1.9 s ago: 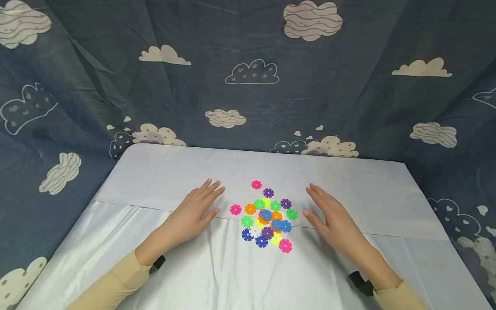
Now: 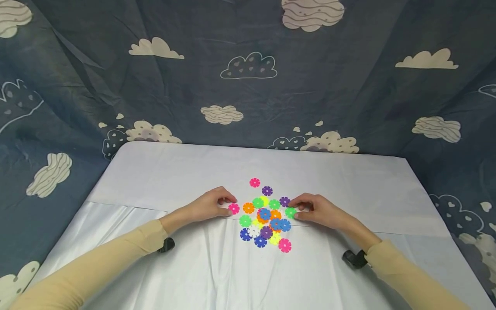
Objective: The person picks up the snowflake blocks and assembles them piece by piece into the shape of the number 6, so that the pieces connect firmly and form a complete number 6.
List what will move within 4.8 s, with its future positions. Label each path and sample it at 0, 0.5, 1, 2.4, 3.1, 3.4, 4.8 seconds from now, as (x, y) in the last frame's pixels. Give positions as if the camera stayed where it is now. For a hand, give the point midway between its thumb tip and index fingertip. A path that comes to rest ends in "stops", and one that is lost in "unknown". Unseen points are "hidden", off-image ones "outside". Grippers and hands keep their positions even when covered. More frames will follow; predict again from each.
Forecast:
pink snowflake block: (233, 208) (233, 208) (233, 207) (230, 207) (240, 204) (245, 206) (256, 215)
green snowflake block: (291, 212) (291, 212) (292, 213) (295, 204) (287, 200) (280, 203) (267, 212)
left hand: (242, 207) (241, 207) (241, 207) (238, 208) (246, 205) (251, 207) (263, 218)
right hand: (298, 211) (297, 211) (297, 212) (302, 204) (295, 200) (288, 204) (273, 218)

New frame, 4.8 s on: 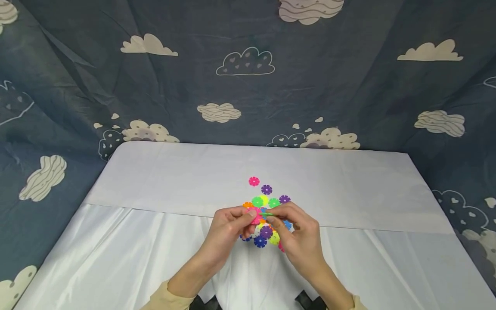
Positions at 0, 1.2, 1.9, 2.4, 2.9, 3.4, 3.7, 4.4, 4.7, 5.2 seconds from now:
pink snowflake block: (255, 216) (248, 215) (245, 214) (245, 213) (246, 216) (249, 219) (249, 220) (252, 223) stops
green snowflake block: (266, 214) (256, 209) (255, 207) (254, 206) (255, 208) (258, 212) (259, 214) (262, 220) stops
light blue snowflake block: (288, 225) (288, 225) (285, 225) (287, 224) (283, 209) (279, 210) (277, 212) (274, 219) stops
left hand: (262, 218) (255, 215) (252, 213) (251, 213) (254, 214) (256, 217) (257, 218) (260, 222) stops
right hand: (272, 218) (286, 207) (291, 223) (293, 223) (290, 207) (287, 208) (286, 209) (280, 213) stops

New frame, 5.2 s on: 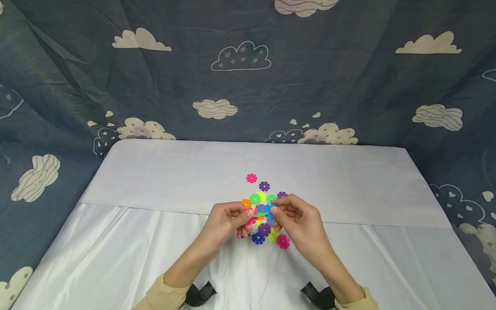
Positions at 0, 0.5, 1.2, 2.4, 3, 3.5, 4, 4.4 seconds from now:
pink snowflake block: (251, 219) (255, 223) (247, 237) (229, 220) (230, 220) stops
green snowflake block: (261, 214) (263, 215) (256, 226) (234, 209) (235, 210) stops
light blue snowflake block: (271, 213) (271, 207) (261, 214) (241, 200) (241, 200) (242, 201) stops
pink snowflake block: (284, 242) (284, 242) (284, 242) (284, 242) (284, 244) (282, 242) (285, 240) (280, 220)
left hand: (260, 217) (264, 219) (267, 218) (246, 201) (246, 202) (246, 201) (248, 201) (251, 204)
right hand: (277, 207) (277, 203) (272, 211) (289, 238) (289, 240) (288, 239) (293, 236) (285, 219)

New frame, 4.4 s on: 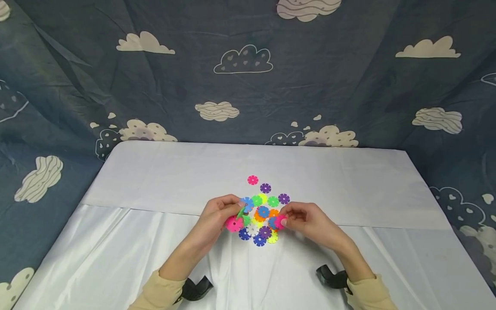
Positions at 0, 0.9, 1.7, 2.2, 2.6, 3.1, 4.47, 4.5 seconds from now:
pink snowflake block: (234, 223) (240, 231) (240, 236) (247, 245) (251, 241) (247, 236) stops
green snowflake block: (240, 213) (246, 220) (247, 226) (251, 233) (252, 229) (248, 223) stops
light blue snowflake block: (246, 204) (255, 213) (256, 218) (258, 223) (255, 219) (251, 212) stops
pink snowflake block: (281, 221) (273, 205) (265, 215) (265, 215) (260, 209) (256, 204) (260, 208) (260, 208)
light blue snowflake block: (273, 223) (273, 223) (273, 223) (273, 223) (273, 223) (273, 223) (279, 206) (279, 206)
left hand: (252, 206) (257, 214) (262, 218) (265, 221) (261, 218) (257, 214) stops
right hand: (287, 220) (278, 209) (272, 219) (271, 216) (280, 211) (280, 221) (285, 204) (285, 204)

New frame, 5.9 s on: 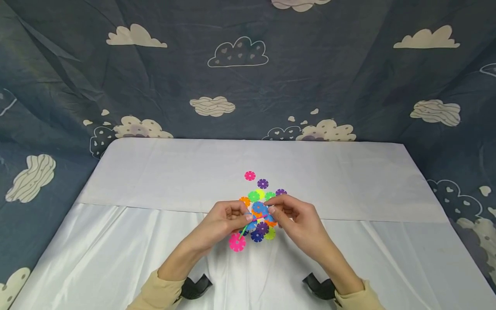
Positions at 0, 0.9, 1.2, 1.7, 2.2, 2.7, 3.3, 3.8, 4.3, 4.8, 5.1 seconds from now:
pink snowflake block: (237, 242) (238, 243) (240, 241) (242, 248) (245, 259) (244, 254) (244, 253) (244, 254) (244, 258) stops
green snowflake block: (243, 232) (242, 232) (243, 229) (245, 236) (243, 246) (241, 241) (240, 240) (241, 241) stops
light blue snowflake block: (251, 224) (249, 226) (250, 221) (248, 225) (240, 233) (237, 228) (236, 228) (237, 229) stops
pink snowflake block: (259, 220) (259, 221) (258, 214) (255, 218) (246, 222) (243, 216) (241, 216) (242, 218) stops
light blue snowflake block: (269, 214) (268, 215) (268, 212) (265, 213) (253, 212) (250, 208) (247, 207) (250, 209) (252, 212) stops
orange snowflake block: (272, 222) (272, 222) (272, 222) (272, 222) (272, 222) (272, 222) (274, 216) (266, 205) stops
left hand: (257, 220) (256, 221) (257, 217) (262, 214) (258, 216) (252, 212) (251, 211) (253, 212) stops
right hand: (274, 208) (271, 209) (272, 203) (271, 203) (276, 202) (279, 214) (281, 217) (274, 207) stops

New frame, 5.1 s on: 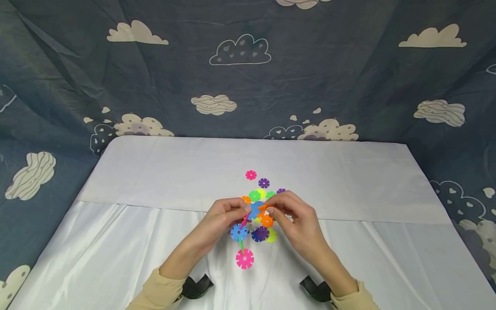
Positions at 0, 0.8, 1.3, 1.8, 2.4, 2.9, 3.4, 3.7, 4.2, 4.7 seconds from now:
pink snowflake block: (245, 259) (243, 262) (257, 263) (252, 255) (252, 256) (253, 257) (253, 260) (250, 265) (251, 266) (253, 270)
green snowflake block: (242, 245) (240, 249) (250, 251) (246, 244) (246, 245) (246, 246) (247, 249) (245, 252) (247, 254) (248, 257)
light blue snowflake block: (239, 232) (239, 237) (244, 239) (239, 233) (239, 234) (240, 235) (241, 237) (241, 239) (242, 241) (244, 244)
pink snowflake block: (245, 221) (244, 225) (247, 228) (241, 221) (241, 222) (242, 223) (244, 226) (244, 228) (246, 230) (248, 233)
light blue snowflake block: (253, 212) (253, 217) (253, 219) (247, 212) (247, 213) (247, 214) (249, 216) (251, 219) (253, 223) (255, 225)
orange snowflake block: (264, 208) (261, 212) (259, 210) (253, 203) (253, 203) (254, 204) (257, 206) (259, 210) (261, 214) (262, 216)
white snowflake block: (278, 218) (278, 218) (278, 218) (278, 218) (279, 218) (278, 208) (276, 203) (275, 203) (272, 208) (271, 209)
right hand: (273, 209) (270, 214) (273, 206) (288, 208) (284, 218) (285, 208) (281, 200) (282, 199) (278, 205) (276, 205)

